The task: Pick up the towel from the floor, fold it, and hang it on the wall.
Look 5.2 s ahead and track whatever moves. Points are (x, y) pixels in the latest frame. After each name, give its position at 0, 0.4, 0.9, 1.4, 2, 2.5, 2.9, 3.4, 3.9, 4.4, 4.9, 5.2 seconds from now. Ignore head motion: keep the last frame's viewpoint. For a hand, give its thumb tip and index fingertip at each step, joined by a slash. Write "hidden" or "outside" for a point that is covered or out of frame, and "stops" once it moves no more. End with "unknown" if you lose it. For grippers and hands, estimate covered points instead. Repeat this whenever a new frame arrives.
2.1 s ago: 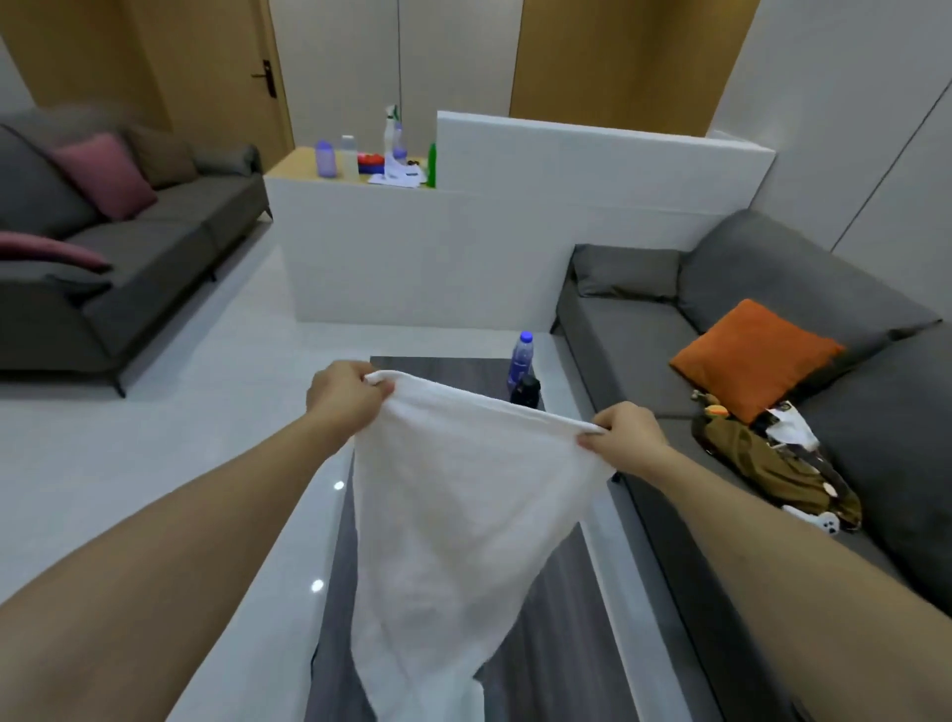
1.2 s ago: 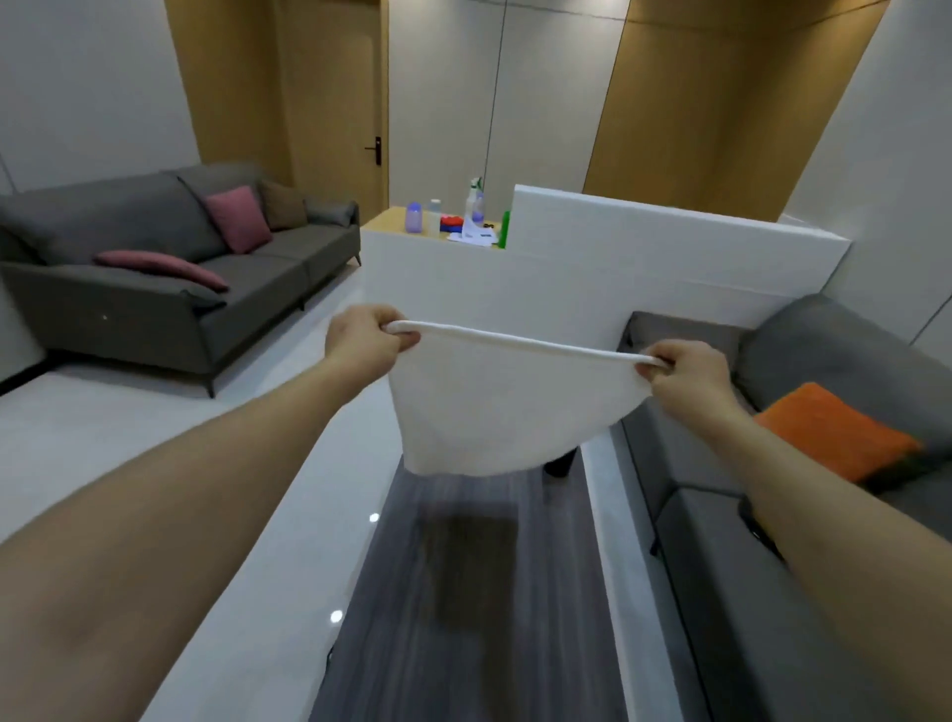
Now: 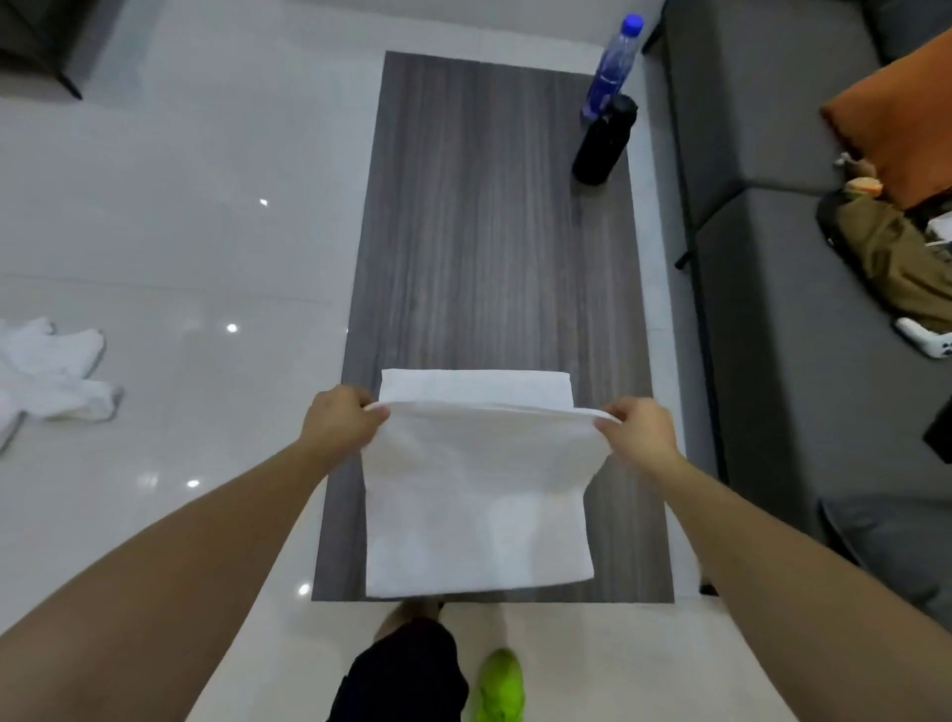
white towel: (479, 484) (478, 452) (479, 453) (493, 507) (497, 501) (557, 389) (568, 155) (527, 324) (507, 446) (515, 487) (532, 572) outside
left hand: (382, 407)/(376, 420) (387, 430)/(382, 426) (386, 543)/(377, 547) (396, 625)/(386, 610) (401, 590)/(389, 567) (374, 341)/(380, 311) (376, 51)/(360, 23) (401, 362)/(391, 351) (418, 586)/(417, 578) (459, 618)/(452, 591) (494, 696)/(484, 658) outside
right hand: (603, 421)/(599, 423) (574, 450)/(580, 450) (570, 539)/(577, 546) (600, 608)/(607, 592) (613, 578)/(616, 552) (747, 348)/(743, 317) (808, 106)/(820, 63) (659, 372)/(658, 342) (585, 558)/(594, 527) (530, 602)/(512, 564) (553, 644)/(542, 616) outside

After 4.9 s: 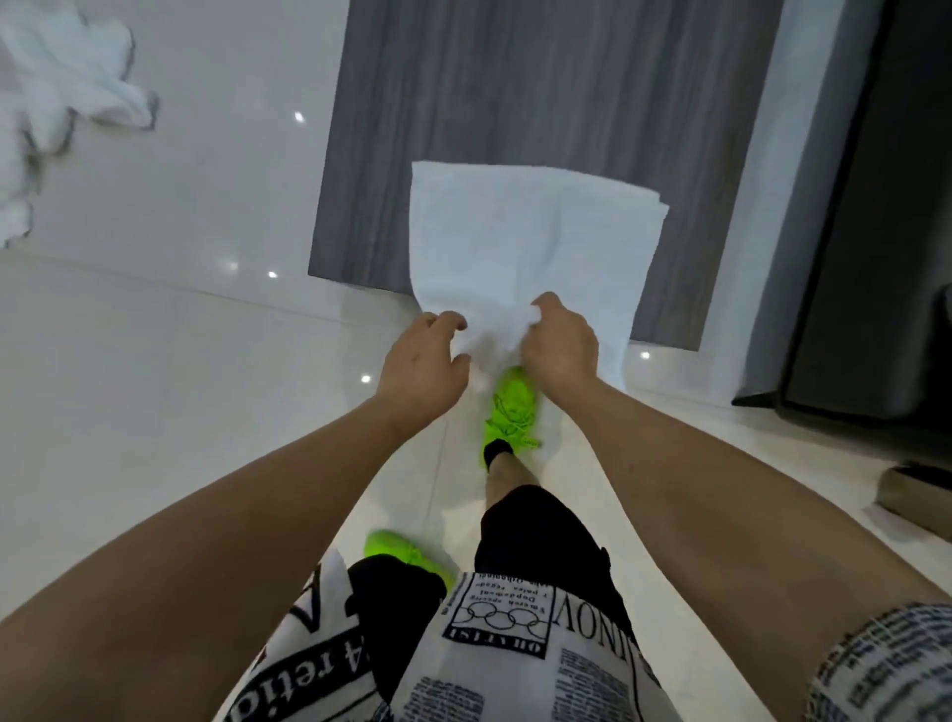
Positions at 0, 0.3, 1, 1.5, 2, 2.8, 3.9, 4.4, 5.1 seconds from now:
white towel: (533, 256) (413, 429) outside outside outside hidden hidden hidden hidden
left hand: (462, 350)/(460, 321) (297, 365)/(286, 316) unknown
right hand: (540, 330)/(535, 310) (386, 330)/(392, 357) unknown

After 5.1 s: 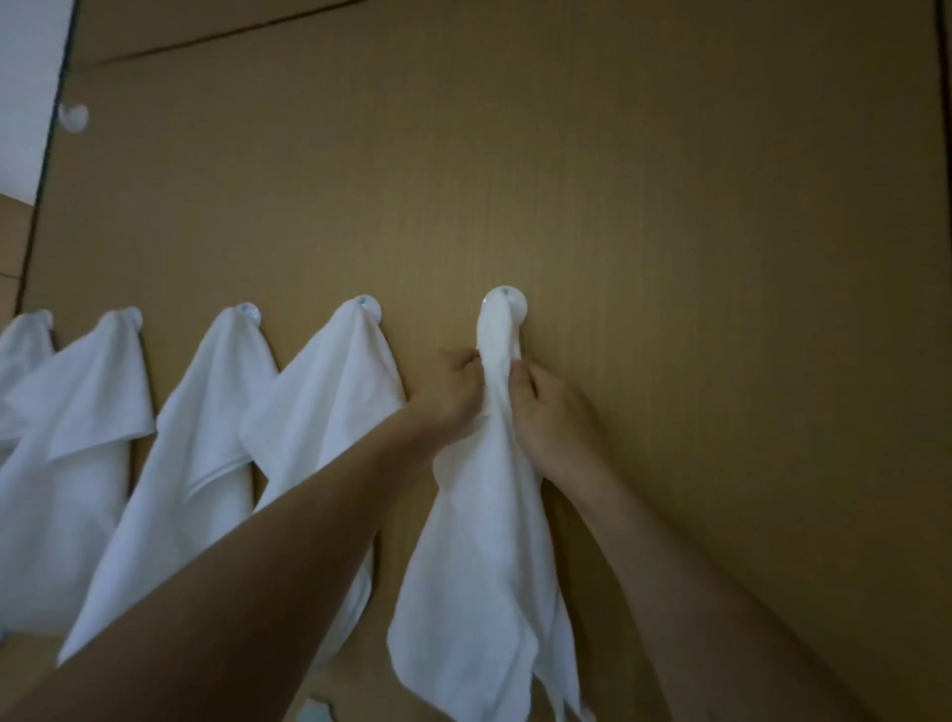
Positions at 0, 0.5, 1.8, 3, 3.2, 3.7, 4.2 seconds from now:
white towel: (488, 529) (486, 446) hidden hidden hidden hidden hidden
left hand: (476, 363)/(491, 382) (398, 640)/(404, 585) unknown
right hand: (514, 358)/(490, 384) (432, 645)/(453, 595) unknown

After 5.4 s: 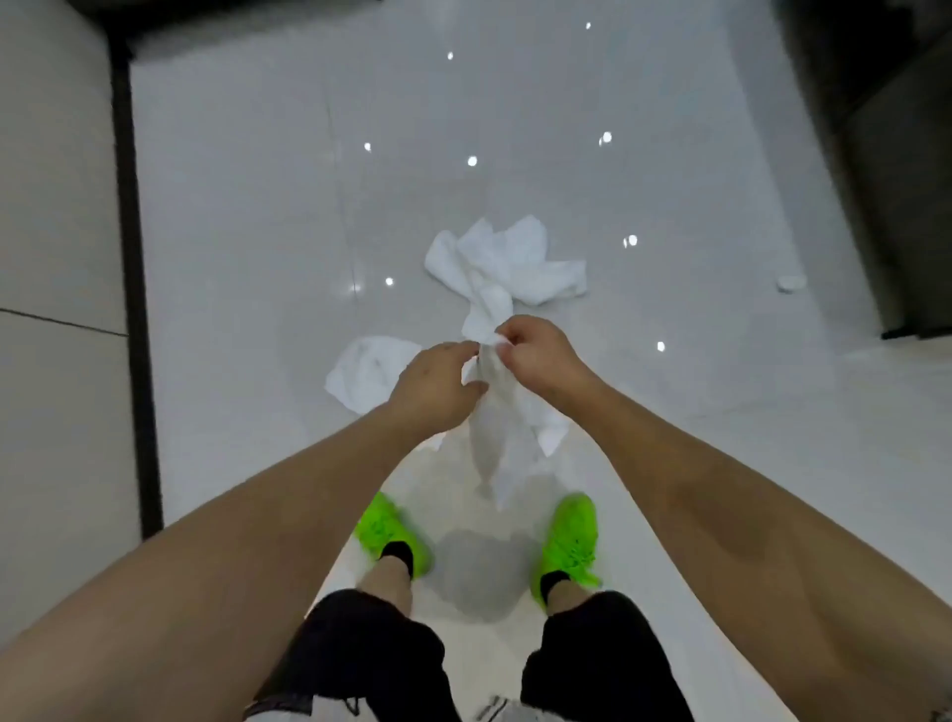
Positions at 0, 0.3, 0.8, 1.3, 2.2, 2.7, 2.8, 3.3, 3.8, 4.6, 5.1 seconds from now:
white towel: (506, 417) (679, 255) outside outside hidden outside outside outside outside outside outside
left hand: (484, 379)/(483, 345) (873, 18)/(848, 78) unknown
right hand: (500, 341)/(492, 348) outside unknown

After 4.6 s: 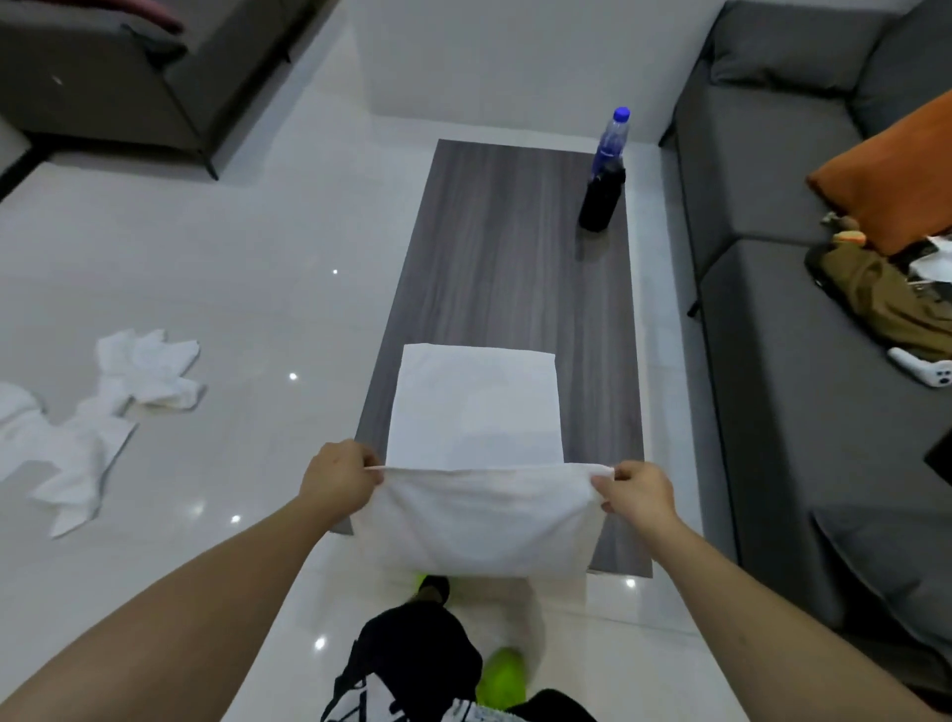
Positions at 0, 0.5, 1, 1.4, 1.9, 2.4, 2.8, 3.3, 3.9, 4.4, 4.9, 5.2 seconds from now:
white towel: (476, 469) (468, 393) (471, 420) (473, 420) (497, 389) (513, 230) (523, 134) (504, 137) (532, 67) (497, 279) outside outside
left hand: (374, 472)/(375, 481) (387, 317)/(388, 317) (395, 454)/(383, 452) (397, 499)/(389, 506) (377, 362)/(364, 348) (370, 127)/(363, 109) (350, 9)/(353, 21) (342, 13)/(351, 23) outside (397, 51)/(376, 40) outside unknown
right hand: (600, 482)/(604, 497) (561, 340)/(577, 340) (545, 472)/(562, 476) (545, 504)/(553, 507) (607, 379)/(608, 376) (685, 136)/(702, 138) (701, 48)/(710, 46) (669, 29)/(681, 29) outside outside/(678, 7) outside unknown

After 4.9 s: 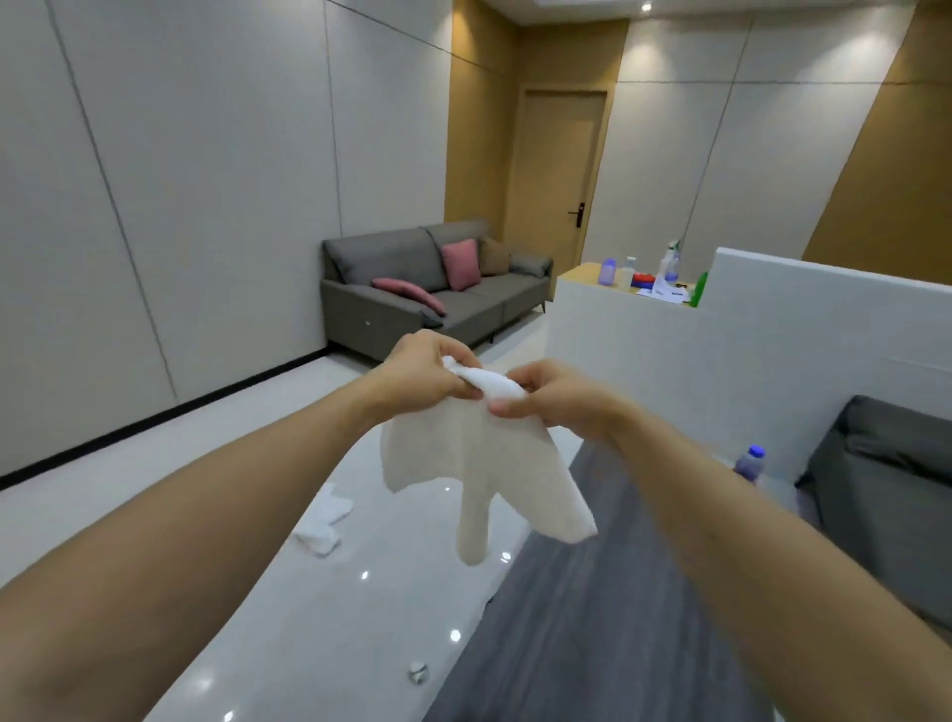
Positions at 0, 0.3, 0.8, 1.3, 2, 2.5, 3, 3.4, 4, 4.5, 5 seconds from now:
white towel: (479, 454) (209, 476) outside hidden hidden hidden hidden hidden hidden hidden hidden
left hand: (482, 393)/(484, 378) (165, 390)/(154, 370) outside unknown
right hand: (490, 409)/(490, 402) (223, 375)/(208, 389) outside unknown

